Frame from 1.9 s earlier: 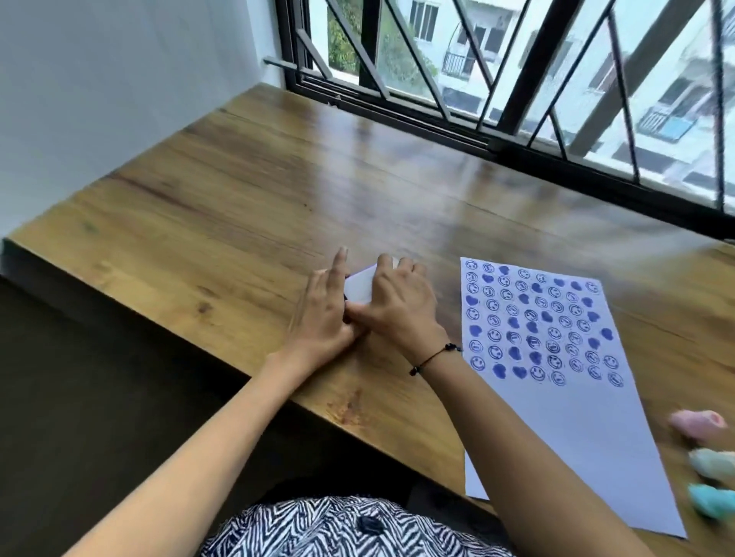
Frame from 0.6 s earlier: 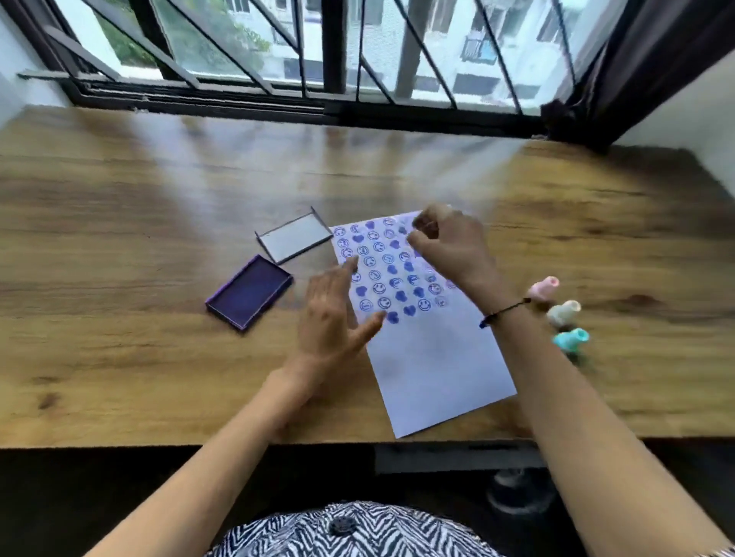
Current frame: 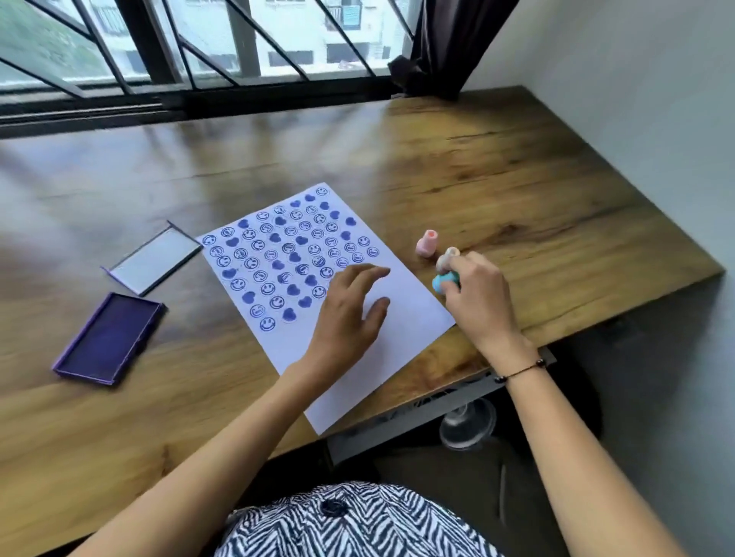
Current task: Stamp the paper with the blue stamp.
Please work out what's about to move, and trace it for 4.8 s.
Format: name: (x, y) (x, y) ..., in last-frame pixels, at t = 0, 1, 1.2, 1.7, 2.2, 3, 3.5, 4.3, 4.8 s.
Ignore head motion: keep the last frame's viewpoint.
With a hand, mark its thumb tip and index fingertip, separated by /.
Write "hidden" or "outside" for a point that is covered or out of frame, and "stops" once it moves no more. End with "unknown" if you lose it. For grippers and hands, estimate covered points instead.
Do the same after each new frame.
blue stamp: (447, 280) (79, 352) (75, 356) (72, 348) (325, 268) (338, 271) (333, 275) (358, 240) (338, 270)
blue stamp cap: (438, 285) (21, 406) (13, 405) (34, 388) (251, 296) (302, 278) (299, 277) (302, 282) (320, 276)
left hand: (384, 295)/(387, 266) (43, 398)/(35, 387) (41, 396)/(33, 386) (61, 374)/(70, 367) (262, 297)/(258, 283) (311, 280)/(307, 268) (309, 284)/(304, 270) (310, 284)/(303, 271) (331, 275)/(334, 262)
right hand: (453, 277)/(442, 268) (99, 332)/(84, 335) (104, 337)/(89, 340) (87, 340)/(80, 343) (327, 272)/(323, 266) (345, 270)/(347, 258) (345, 267)/(341, 262) (361, 246)/(360, 237) (347, 271)/(340, 257)

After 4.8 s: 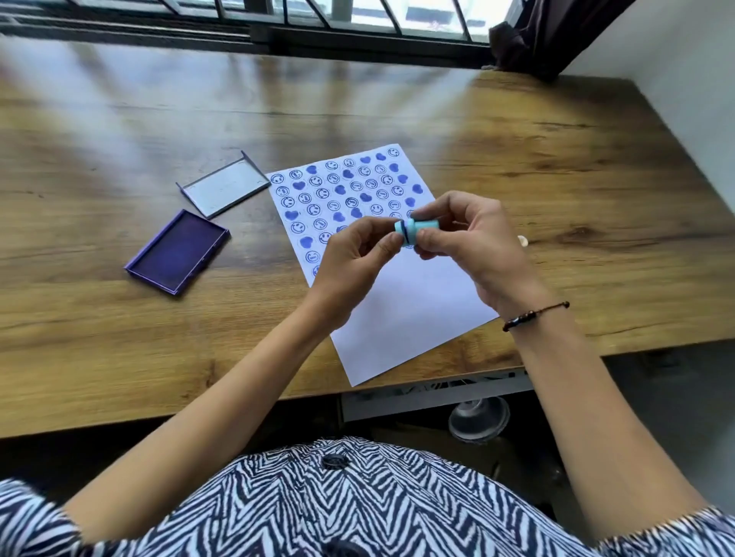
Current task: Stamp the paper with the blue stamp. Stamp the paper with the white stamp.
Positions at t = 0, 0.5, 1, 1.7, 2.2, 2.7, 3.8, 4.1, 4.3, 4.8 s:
blue stamp: (421, 229) (449, 252) (524, 283) (528, 284) stops
white stamp: (523, 241) (523, 241) (523, 241) (421, 218) (181, 251) (165, 264) (264, 198) (415, 225) (438, 232) (425, 230)
blue stamp cap: (400, 232) (437, 254) (523, 290) (509, 303) (496, 316) (496, 316) (496, 316) hidden hidden hidden
white stamp cap: (505, 254) (505, 254) (505, 254) (407, 217) (183, 247) hidden (184, 248) (362, 242) (384, 245) (419, 257)
left hand: (400, 236)/(406, 223) (427, 249)/(436, 257) (482, 270)/(495, 270) (417, 227)/(425, 218) (171, 257)/(181, 254) (104, 282)/(108, 282) (177, 258)/(180, 254) (362, 255)/(355, 245) (386, 256)/(383, 251) (425, 262)/(419, 260)
right hand: (417, 236)/(416, 219) (441, 253)/(439, 244) (527, 279)/(526, 268) (421, 218)/(424, 211) (187, 244)/(166, 243) (170, 252)/(160, 247) (255, 202)/(251, 194) (409, 228)/(404, 224) (436, 231)/(429, 225) (429, 226)/(422, 221)

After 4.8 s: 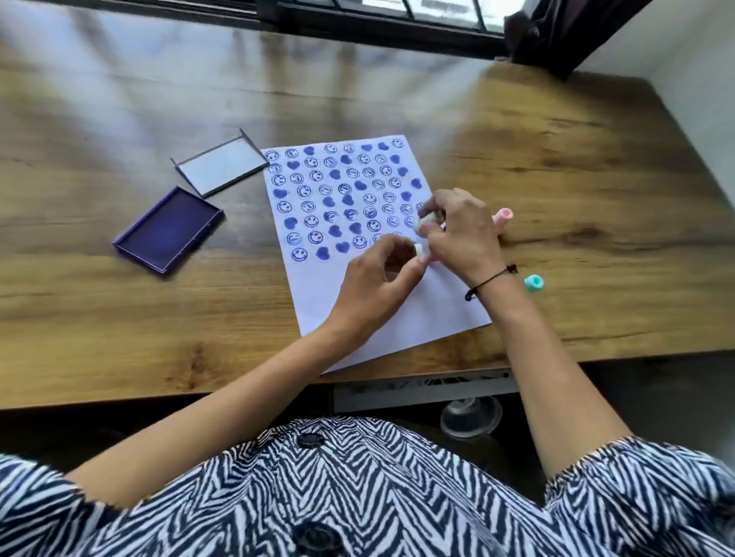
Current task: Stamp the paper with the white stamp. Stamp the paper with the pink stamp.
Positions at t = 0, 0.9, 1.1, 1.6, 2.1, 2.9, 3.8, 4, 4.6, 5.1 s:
white stamp: (427, 222) (414, 232) (412, 231) (469, 215) (435, 258) (497, 244) (510, 250) stops
pink stamp: (502, 218) (502, 218) (502, 218) (502, 218) (502, 218) (502, 218) (407, 208) (346, 207) (153, 239) (298, 222)
white stamp cap: (419, 249) (410, 256) (407, 253) (398, 245) (412, 255) (489, 249) (495, 258) stops
pink stamp cap: (490, 229) (490, 229) (490, 229) (490, 229) (490, 229) hidden (393, 208) (337, 209) (129, 262) (127, 260)
left hand: (425, 254)/(419, 252) (411, 261)/(407, 255) (408, 258)/(406, 251) (404, 253)/(402, 241) (412, 265)/(417, 246) (430, 244)/(432, 233) (396, 215)/(402, 205) (335, 212)/(340, 212) (116, 260)/(126, 254) (119, 259)/(128, 253)
right hand: (431, 218)/(424, 212) (420, 226)/(410, 226) (415, 228)/(411, 225) (461, 214)/(456, 209) (421, 252)/(432, 245) (509, 234)/(493, 228) (390, 210)/(397, 207) (331, 210)/(336, 206) (152, 231)/(145, 225) (150, 227)/(143, 231)

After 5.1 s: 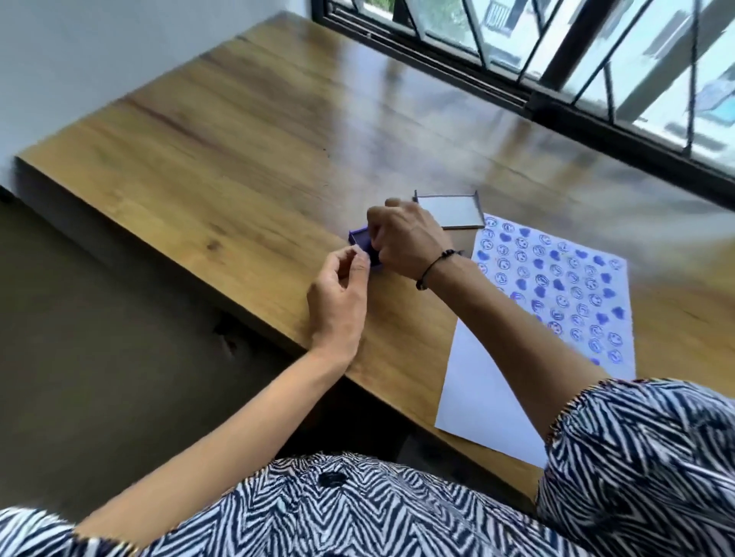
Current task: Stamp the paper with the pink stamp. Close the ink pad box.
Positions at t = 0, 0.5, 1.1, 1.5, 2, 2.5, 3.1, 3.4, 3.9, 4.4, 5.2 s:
white ink pad lid: (449, 211) (449, 211) (449, 211) (449, 211) (449, 211) (449, 211) (449, 211) (449, 211) (459, 213) (457, 206) (399, 243)
pink stamp: (496, 291) (648, 354) (625, 374) (619, 369) (638, 375) (666, 400) (682, 384) (676, 392) (687, 398) stops
pink stamp cap: (357, 249) (557, 312) (596, 350) (597, 353) (599, 352) (622, 367) (662, 373) (667, 391) stops
left hand: (363, 249)/(369, 248) (566, 319)/(561, 317) (602, 359)/(599, 349) (603, 362)/(598, 353) (605, 361)/(606, 355) (624, 379)/(637, 373) (669, 363)/(680, 375) (666, 352)/(677, 355) (480, 224)/(479, 201) (461, 223)/(441, 190) (363, 212)/(374, 195)
right hand: (383, 234)/(375, 234) (640, 348)/(648, 339) (639, 369)/(629, 362) (636, 370)/(624, 364) (652, 370)/(642, 362) (654, 387)/(667, 389) (688, 374)/(681, 375) (710, 391)/(690, 388) (524, 232)/(527, 235) (487, 194)/(487, 218) (373, 256)/(410, 241)

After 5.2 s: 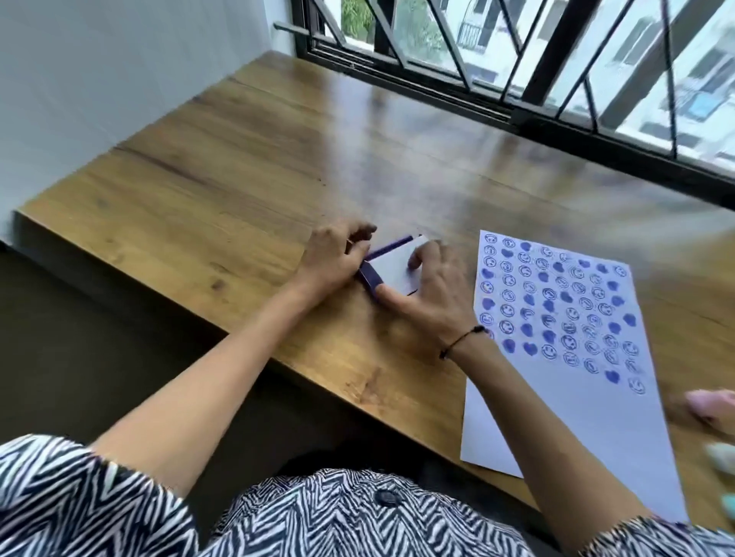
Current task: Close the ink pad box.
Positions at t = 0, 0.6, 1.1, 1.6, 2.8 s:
white ink pad lid: (402, 268) (395, 271) (393, 267) (389, 262) (420, 274)
left hand: (364, 240)/(373, 222) (362, 247)/(378, 235) stops
right hand: (378, 284)/(413, 265) (368, 289)/(410, 261) (364, 286)/(408, 259) (364, 280)/(404, 249) (397, 297)/(433, 264)

